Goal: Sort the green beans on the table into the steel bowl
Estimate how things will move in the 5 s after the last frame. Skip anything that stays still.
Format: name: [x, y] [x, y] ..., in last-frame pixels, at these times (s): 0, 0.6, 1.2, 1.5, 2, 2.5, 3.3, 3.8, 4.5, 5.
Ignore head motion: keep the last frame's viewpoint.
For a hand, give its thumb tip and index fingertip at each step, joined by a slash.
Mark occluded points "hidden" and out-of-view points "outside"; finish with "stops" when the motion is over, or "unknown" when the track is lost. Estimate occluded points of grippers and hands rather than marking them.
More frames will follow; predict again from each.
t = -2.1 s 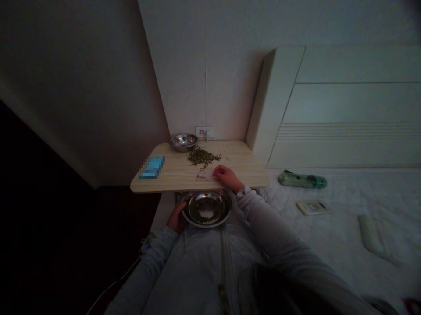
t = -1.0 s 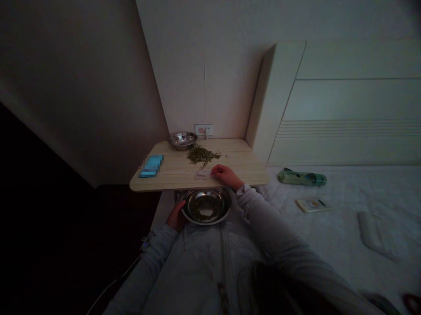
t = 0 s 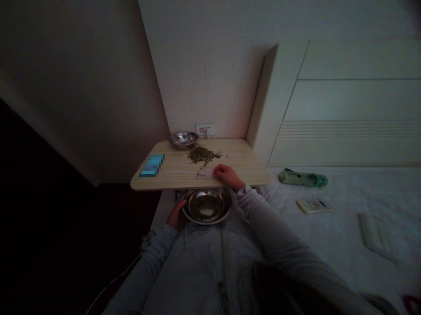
right hand: [217, 173]/[214, 173] [217, 174]/[214, 173] [219, 172]/[216, 172] [221, 167]/[221, 166] [216, 172]/[214, 170] [214, 171]/[212, 171] [215, 170]/[213, 170] [221, 168]/[220, 164] [221, 170]/[219, 167] [221, 171]/[218, 167]

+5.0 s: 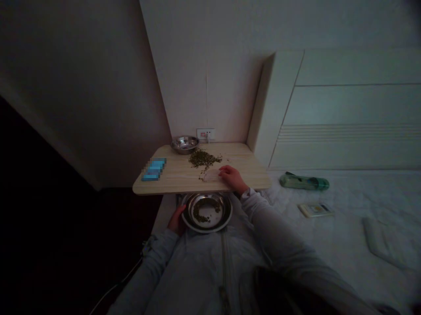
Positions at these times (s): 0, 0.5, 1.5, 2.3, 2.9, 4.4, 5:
small translucent plastic scraper: [212, 175] [212, 175] [213, 174] [213, 174] [212, 174] [206, 180] [226, 168]
right hand: [222, 175]/[219, 171] [222, 174]/[220, 171] [223, 174]/[221, 170] [222, 174]/[220, 171] [222, 174]/[219, 171] [217, 185]/[214, 183] [235, 172]/[232, 171]

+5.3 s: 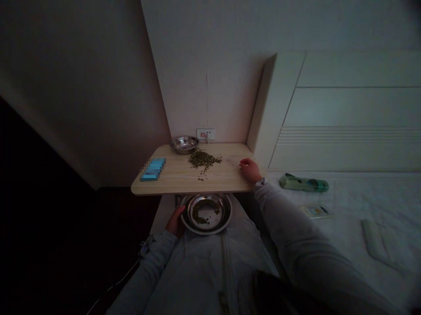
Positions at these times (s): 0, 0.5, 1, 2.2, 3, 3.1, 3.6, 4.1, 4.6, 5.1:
small translucent plastic scraper: [234, 162] [216, 169] [212, 172] [212, 174] [212, 174] [212, 174] [209, 176] [208, 179] stops
right hand: [240, 164]/[240, 164] [223, 170]/[220, 166] [222, 172]/[218, 169] [221, 173]/[219, 170] [221, 174]/[218, 171] [221, 174]/[218, 171] [219, 176]/[216, 173] [218, 178]/[215, 175] stops

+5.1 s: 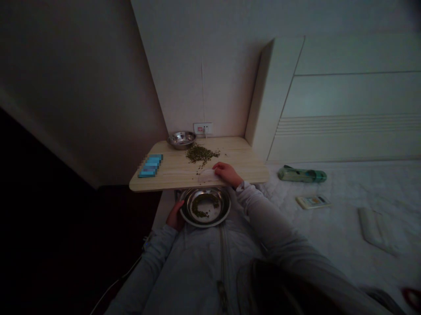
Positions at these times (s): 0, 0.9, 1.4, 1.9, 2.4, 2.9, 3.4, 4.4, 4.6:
small translucent plastic scraper: [206, 175] [203, 166] [198, 173] [200, 179] [207, 166] [207, 168] [207, 168] [203, 171] [201, 174]

